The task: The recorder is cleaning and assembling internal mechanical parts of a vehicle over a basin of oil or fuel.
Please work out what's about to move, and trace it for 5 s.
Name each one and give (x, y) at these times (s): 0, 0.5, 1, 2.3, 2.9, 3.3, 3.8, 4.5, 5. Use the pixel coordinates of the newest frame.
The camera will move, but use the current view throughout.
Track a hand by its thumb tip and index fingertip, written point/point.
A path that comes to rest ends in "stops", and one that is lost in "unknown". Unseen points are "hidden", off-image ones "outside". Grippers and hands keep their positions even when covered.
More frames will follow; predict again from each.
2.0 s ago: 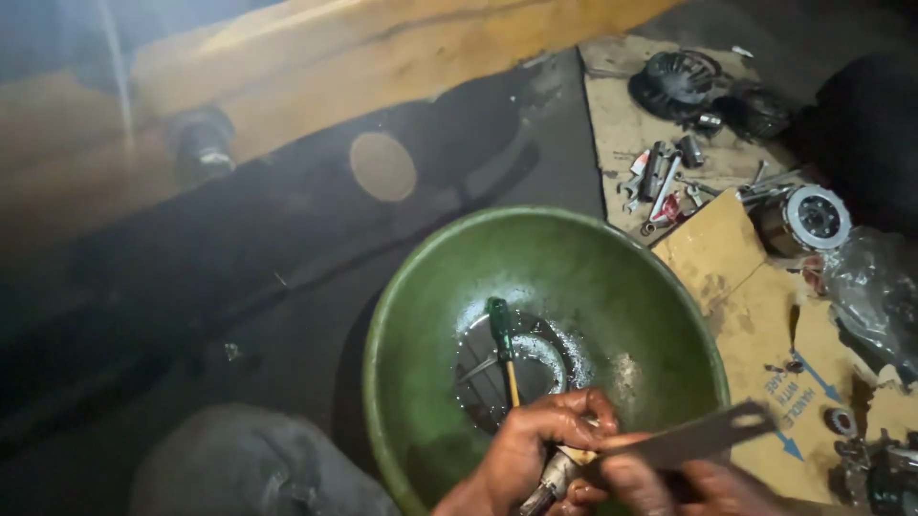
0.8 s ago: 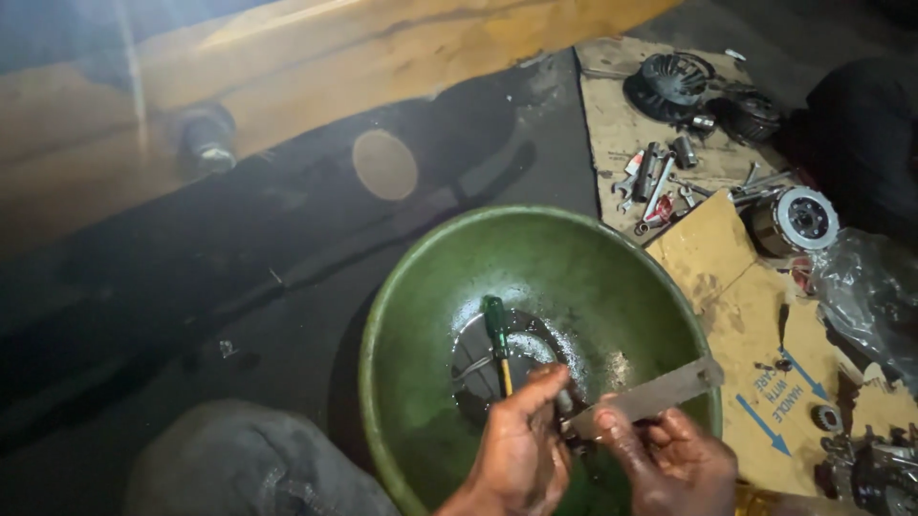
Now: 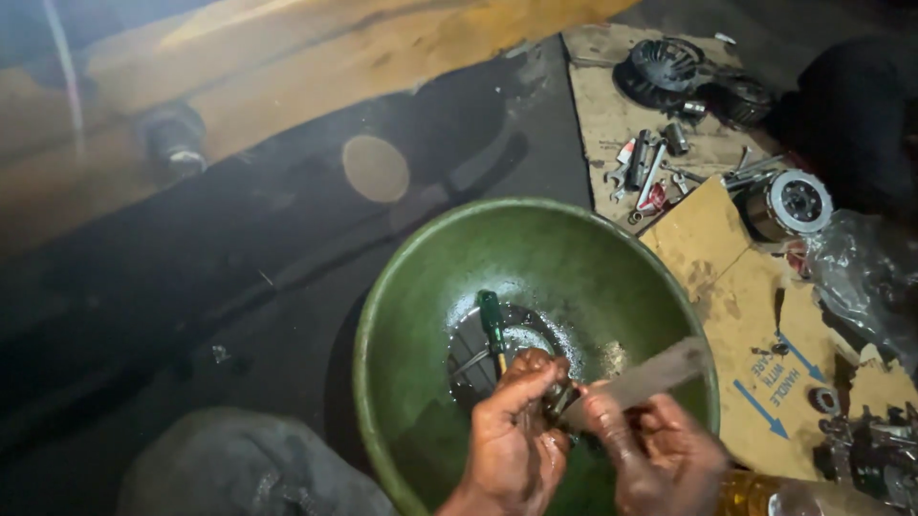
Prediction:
flat hacksaw blade piece: (635, 384) (644, 382) (639, 386) (710, 369) (678, 394) (736, 419) (735, 419) (723, 422) (740, 416)
small flanged metal engine part: (559, 400) (560, 407) (557, 411) (578, 400) (586, 415) (588, 429) (595, 433) (580, 444) (586, 451)
left hand: (540, 370)/(546, 369) (544, 378)/(543, 368) (546, 383)/(545, 370) (608, 431)/(606, 374) (592, 411)/(621, 372) (593, 397)/(624, 381) (602, 404)/(632, 381) (592, 401)/(631, 390) (603, 405)/(639, 405)
right hand: (603, 408)/(610, 384) (604, 409)/(614, 390) (597, 414)/(605, 392) (674, 387)/(671, 370) (635, 410)/(639, 407) (676, 442)/(676, 432) (671, 446)/(673, 438) (615, 458)/(613, 440) (615, 466)/(615, 441)

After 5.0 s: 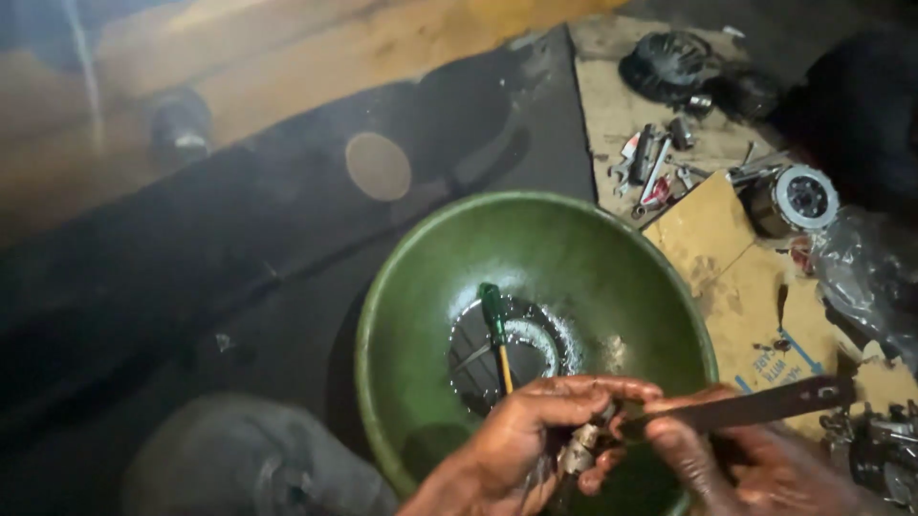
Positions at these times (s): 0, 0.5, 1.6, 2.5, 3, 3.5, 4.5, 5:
flat hacksaw blade piece: (739, 410) (716, 408) (713, 398) (674, 422) (671, 423) (591, 366) (588, 358) (588, 358)
small flanged metal engine part: (582, 446) (577, 455) (578, 436) (570, 439) (573, 439) (486, 321) (469, 334) (484, 343)
green-handled screwdriver: (499, 338) (499, 338) (499, 338) (499, 338) (499, 338) (499, 338) (541, 348) (608, 358)
left hand: (599, 399)/(636, 399) (598, 401)/(635, 400) (598, 391)/(626, 398) (585, 395)/(618, 406) (588, 392)/(626, 403) (514, 342)/(506, 302) (469, 309)/(470, 310) (482, 313)/(486, 303)
right hand: (612, 461)/(612, 436) (650, 429)/(643, 421) (654, 418)/(645, 407) (613, 427)/(614, 417) (622, 428)/(624, 410) (594, 396)/(601, 370) (513, 389)/(507, 368) (558, 434)/(581, 402)

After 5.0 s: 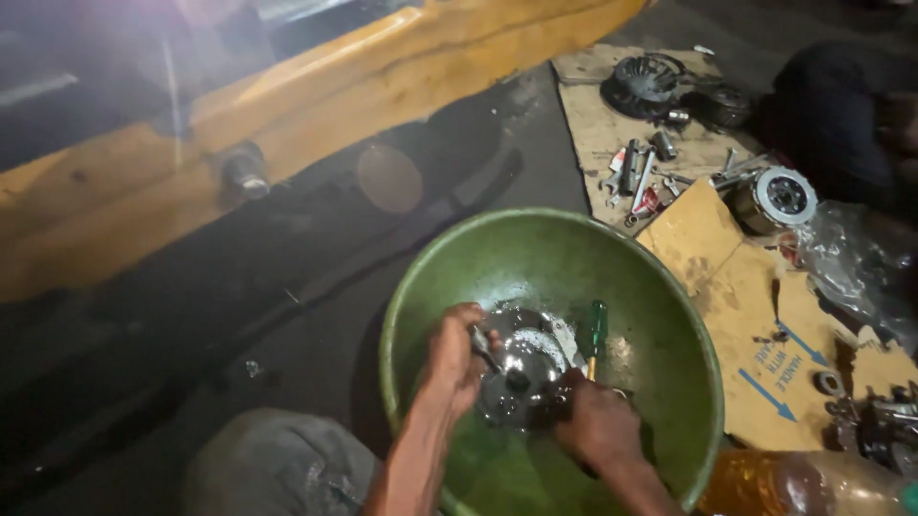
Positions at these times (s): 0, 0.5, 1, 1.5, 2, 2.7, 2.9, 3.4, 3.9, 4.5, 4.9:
small flanged metal engine part: (482, 344) (503, 346) (521, 360) (526, 375) (509, 377) (521, 384) (510, 374) (513, 387) (531, 376) (521, 357) (524, 358)
dark brown flange spacer plate: hidden (593, 366) (588, 361) (594, 358) (607, 359) (582, 382) (615, 358) (597, 361) (603, 359) (579, 372) (561, 369)
green-handled screwdriver: (594, 348) (512, 311) stops
left hand: (479, 316)/(482, 307) (488, 295)/(527, 311) (516, 323)/(537, 332) (520, 341)/(547, 343) (515, 318)/(532, 349) (527, 315)/(540, 361) (502, 310)/(523, 354) (495, 299)/(540, 350) (489, 312)/(553, 343) (502, 322)/(523, 335) (500, 335)/(518, 349)
right hand: (557, 430)/(577, 399) (576, 372)/(581, 348) (545, 370)/(560, 328) (559, 353)/(562, 342) (584, 359)/(583, 338) (540, 396)/(542, 364) (581, 368)/(590, 341) (598, 377)/(589, 352) (601, 369)/(597, 345) (594, 376)/(583, 349) (576, 382)/(571, 349)

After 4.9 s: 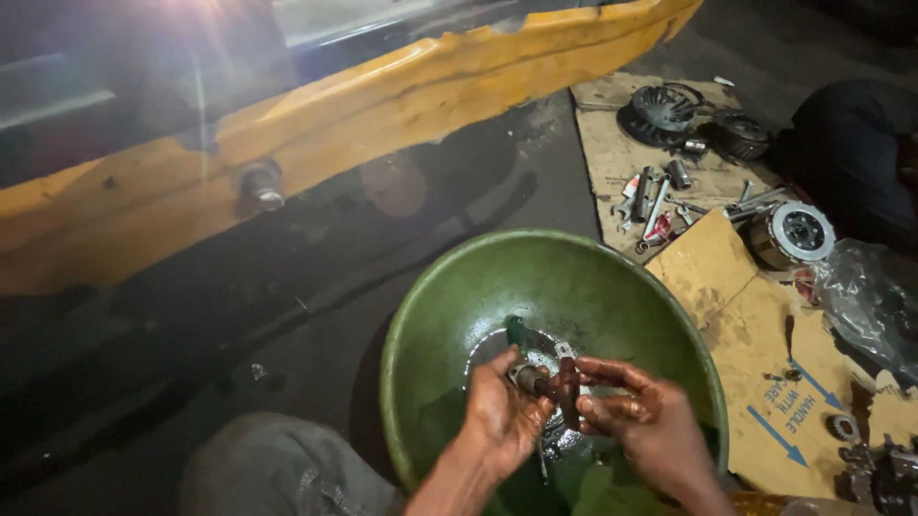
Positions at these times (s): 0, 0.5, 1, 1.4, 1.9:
small flanged metal engine part: (532, 378) (533, 374) (534, 362) (543, 358) (521, 368)
dark brown flange spacer plate: (569, 391) (552, 388) (563, 381) (566, 369) (553, 384)
left hand: (509, 353)/(526, 369) (506, 338)/(539, 357) (553, 358)/(536, 335) (581, 407)/(546, 318) (547, 383)/(540, 358)
right hand: (584, 406)/(580, 371) (588, 399)/(594, 365) (635, 418)/(637, 400) (861, 445)/(856, 440) outside/(808, 492)

